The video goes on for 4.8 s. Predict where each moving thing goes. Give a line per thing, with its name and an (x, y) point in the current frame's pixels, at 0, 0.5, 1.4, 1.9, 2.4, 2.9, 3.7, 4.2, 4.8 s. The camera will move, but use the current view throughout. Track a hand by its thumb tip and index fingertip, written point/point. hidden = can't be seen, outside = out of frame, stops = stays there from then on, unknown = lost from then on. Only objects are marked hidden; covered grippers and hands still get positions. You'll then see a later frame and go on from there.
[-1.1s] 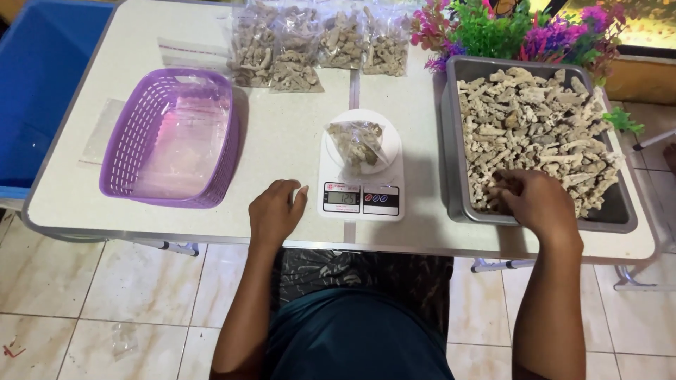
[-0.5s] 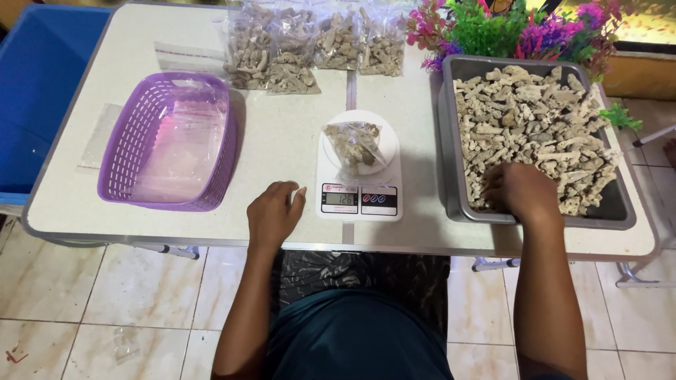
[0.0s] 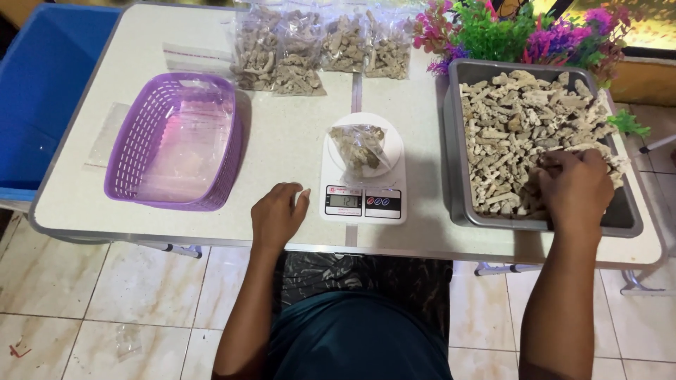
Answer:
small beige coral piece: hidden (557, 167) (382, 197) (379, 169) (371, 169) hidden hidden hidden hidden
right hand: (540, 171)/(550, 155) (555, 167)/(555, 160) (371, 183)/(371, 183) (382, 161)/(381, 162) (370, 170)/(377, 171) (370, 152)/(376, 157) (508, 162)/(532, 147) (556, 177)/(563, 175) (550, 172)/(563, 171)

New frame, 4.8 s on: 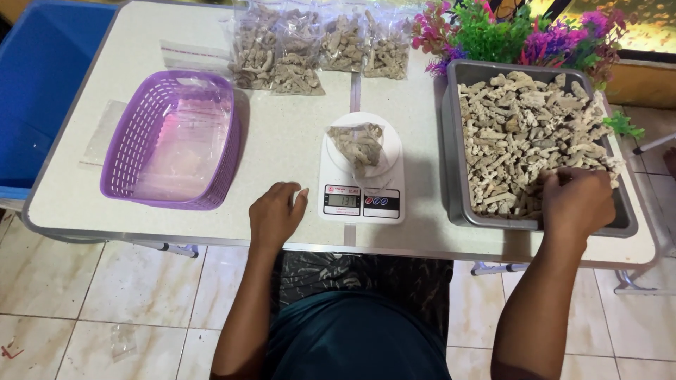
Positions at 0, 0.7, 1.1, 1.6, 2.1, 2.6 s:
small beige coral piece: hidden (551, 184) (552, 184) (376, 181) hidden hidden
right hand: (547, 173)/(559, 172) (535, 185)/(555, 173) (549, 183)/(554, 176) (369, 175)/(368, 171) (437, 162)/(434, 156) (484, 206)/(480, 196)

